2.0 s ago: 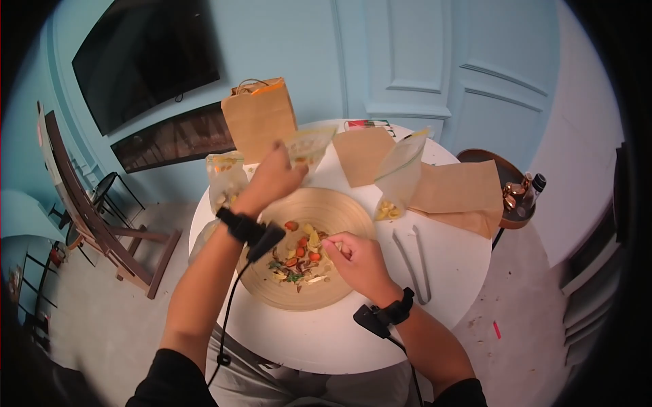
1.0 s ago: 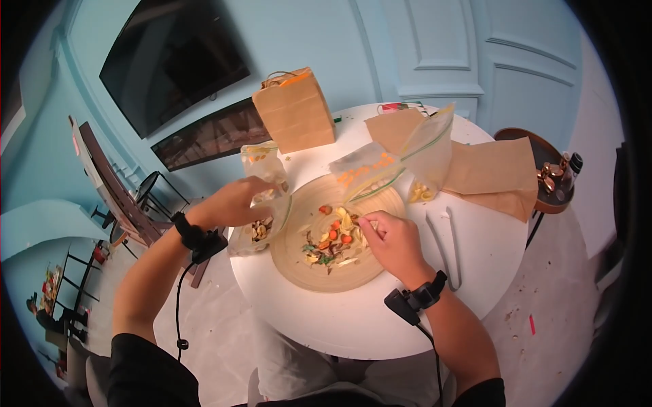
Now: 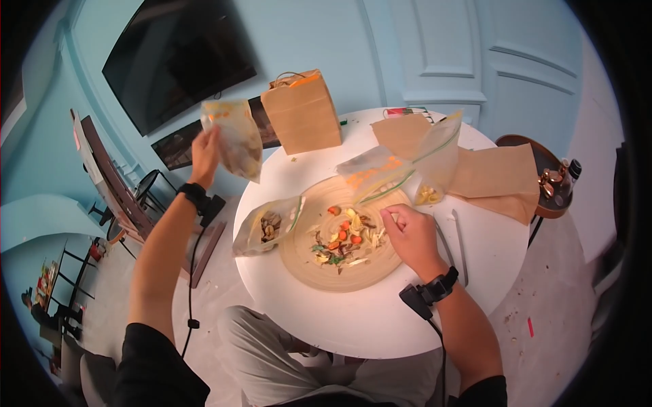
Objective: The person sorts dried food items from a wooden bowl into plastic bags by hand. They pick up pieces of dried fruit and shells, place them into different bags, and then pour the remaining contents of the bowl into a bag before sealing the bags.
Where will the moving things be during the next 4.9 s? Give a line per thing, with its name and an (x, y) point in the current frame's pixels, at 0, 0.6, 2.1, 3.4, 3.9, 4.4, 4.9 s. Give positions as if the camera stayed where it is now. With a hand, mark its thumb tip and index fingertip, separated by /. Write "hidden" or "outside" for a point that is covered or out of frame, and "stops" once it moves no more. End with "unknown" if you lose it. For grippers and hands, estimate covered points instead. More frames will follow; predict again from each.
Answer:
clear zip bag with orange lettering: (375, 174) (375, 174) (375, 174) (375, 174) (370, 168) (356, 155) (360, 179)
clear zip bag with orange leaf print and yellow-green seal: (234, 138) (244, 166) (243, 191) (200, 259) (209, 269) (217, 277) (223, 273)
small green dried piece: (334, 259) (334, 259) (357, 231) hidden hidden hidden hidden
left hand: (217, 128)/(224, 132) (206, 133)/(224, 134) (191, 169)/(211, 165) (154, 253)/(172, 248) (160, 267)/(179, 259) (166, 278)/(185, 268) (174, 277)/(190, 265)
right hand: (383, 214)/(387, 216) (354, 249)/(356, 242) (357, 235)/(357, 223) (380, 189)/(381, 178) (386, 190)/(385, 191) (357, 152)/(361, 154) (344, 190)/(347, 181)

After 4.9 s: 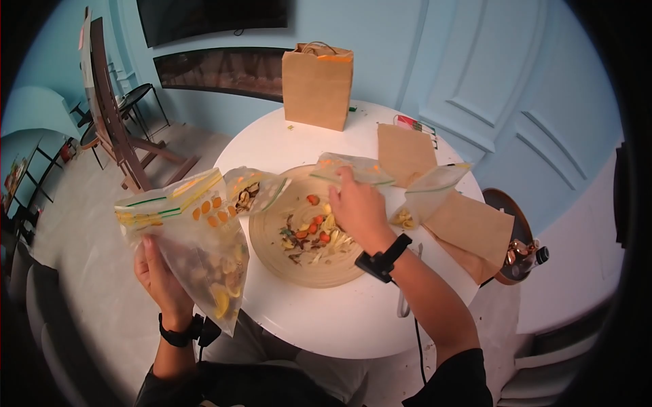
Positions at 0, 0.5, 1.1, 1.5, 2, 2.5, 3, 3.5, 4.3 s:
clear zip bag with orange leaf print and yellow-green seal: (194, 244) (205, 245) (210, 248) (207, 249) (172, 248) (178, 255) (253, 238) (291, 253) (295, 222)
small green dried piece: hidden hidden (316, 224) (310, 238) (295, 216) hidden hidden hidden hidden
left hand: (145, 239)/(163, 228) (164, 241)/(180, 239) (174, 241)/(188, 245) (174, 239)/(190, 238) (147, 241)/(160, 247) (157, 238)/(175, 240) (235, 213)/(270, 211) (294, 250)/(317, 242) (286, 229)/(329, 240)
right hand: (333, 191)/(339, 182) (291, 233)/(292, 228) (319, 234)/(322, 218) (306, 252)/(315, 222) (297, 218)/(297, 215) (265, 243)/(268, 215) (274, 297)/(309, 223) (325, 281)/(359, 230) (327, 237)/(351, 205)

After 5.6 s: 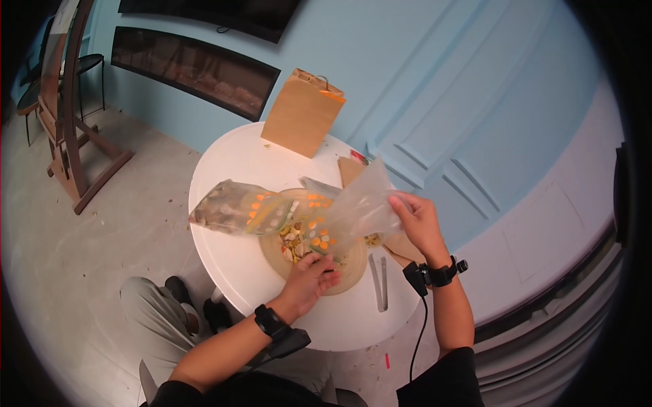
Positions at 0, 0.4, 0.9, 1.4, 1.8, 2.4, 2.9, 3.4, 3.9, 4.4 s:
clear zip bag with orange lettering: (319, 191) (319, 191) (319, 191) (319, 191) (319, 191) (319, 191) (331, 205) (342, 175) (338, 196) (335, 202)
clear zip bag with orange leaf print and yellow-green seal: (351, 212) (367, 213) (377, 228) (322, 88) (261, 161) (277, 160) stops
left hand: (327, 256)/(328, 260) (326, 253)/(327, 249) (337, 243)/(339, 240) (293, 110)/(283, 117) (250, 181)/(243, 176) (323, 196)/(315, 174) (328, 223)/(323, 202) (362, 171)/(350, 169) (360, 199)/(358, 190) (337, 225)/(330, 214)
right hand: (392, 197)/(388, 197) (412, 200)/(404, 204) (415, 234)/(402, 227) (369, 238)/(359, 236) (357, 253)/(352, 251) (361, 252)/(355, 251) (361, 252)/(355, 251) (361, 253)/(355, 251) (359, 252)/(354, 250) (355, 252)/(353, 251)

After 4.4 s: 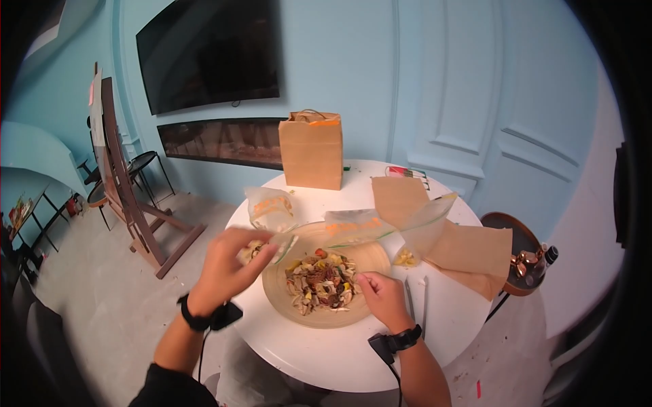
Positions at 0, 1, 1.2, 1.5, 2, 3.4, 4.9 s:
clear zip bag with orange lettering: (358, 227) (358, 227) (358, 227) (358, 227) (358, 227) (351, 215) (364, 224)
round brown ridged dried piece: (320, 267) (320, 267) (320, 267) (320, 270) (328, 255) (388, 210) hidden
left hand: (274, 250)/(270, 240) (262, 298)/(266, 296) (258, 299)/(263, 296) (252, 296)/(256, 293) (258, 299)/(262, 297) (343, 239)/(342, 218) (331, 225)/(333, 198)
right hand: (359, 278)/(361, 277) (356, 281)/(358, 279) (332, 279)/(337, 269) (307, 276)/(312, 260) (323, 267)/(318, 245) (377, 210)/(390, 195) (334, 258)/(337, 251)

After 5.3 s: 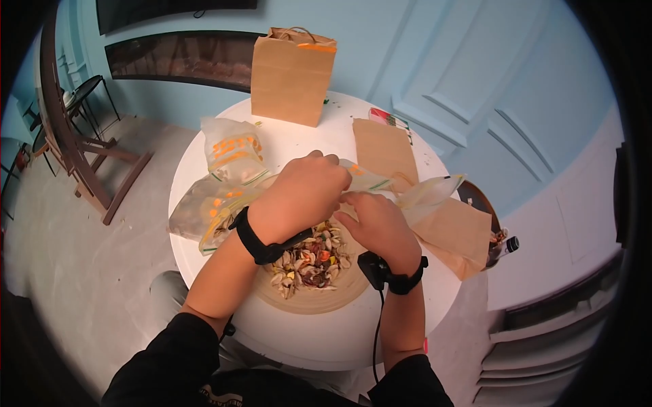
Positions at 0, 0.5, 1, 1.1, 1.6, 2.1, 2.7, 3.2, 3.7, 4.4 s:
clear zip bag with orange lettering: (362, 179) (349, 167) (353, 163) (354, 163) (355, 166) (356, 169) stops
left hand: (329, 202)/(337, 185) (306, 171)/(308, 171) (323, 163)/(317, 166) (325, 162)/(317, 164) (327, 171)/(317, 167) (328, 172)/(317, 168) (328, 174)/(317, 171) (330, 173)/(318, 170) (324, 172)/(316, 171) (322, 178)/(317, 170)
right hand: (339, 216)/(344, 204) (315, 225)/(315, 220) (291, 239)/(292, 232) (291, 237)/(294, 232) (304, 226)/(300, 213) (302, 240)/(302, 224) (316, 222)/(314, 213) (300, 239)/(295, 224) (326, 217)/(329, 205) (337, 230)/(337, 224)

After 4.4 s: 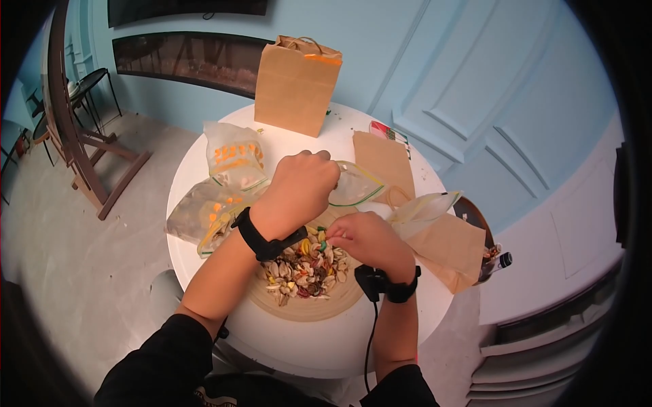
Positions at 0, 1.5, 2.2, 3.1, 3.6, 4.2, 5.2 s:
small brown dried piece: hidden hidden (285, 255) (332, 192) hidden hidden hidden
left hand: (322, 189)/(318, 181) (321, 191)/(316, 181) (315, 187)/(317, 176) (316, 190)/(318, 176) (318, 190)/(320, 179) (335, 190)/(319, 183) (338, 180)/(321, 174)
right hand: (335, 240)/(334, 234) (343, 207)/(348, 194) (284, 258)/(287, 250) (351, 206)/(359, 195) (325, 246)/(327, 242) (326, 242)/(325, 235) (313, 279)/(316, 263)

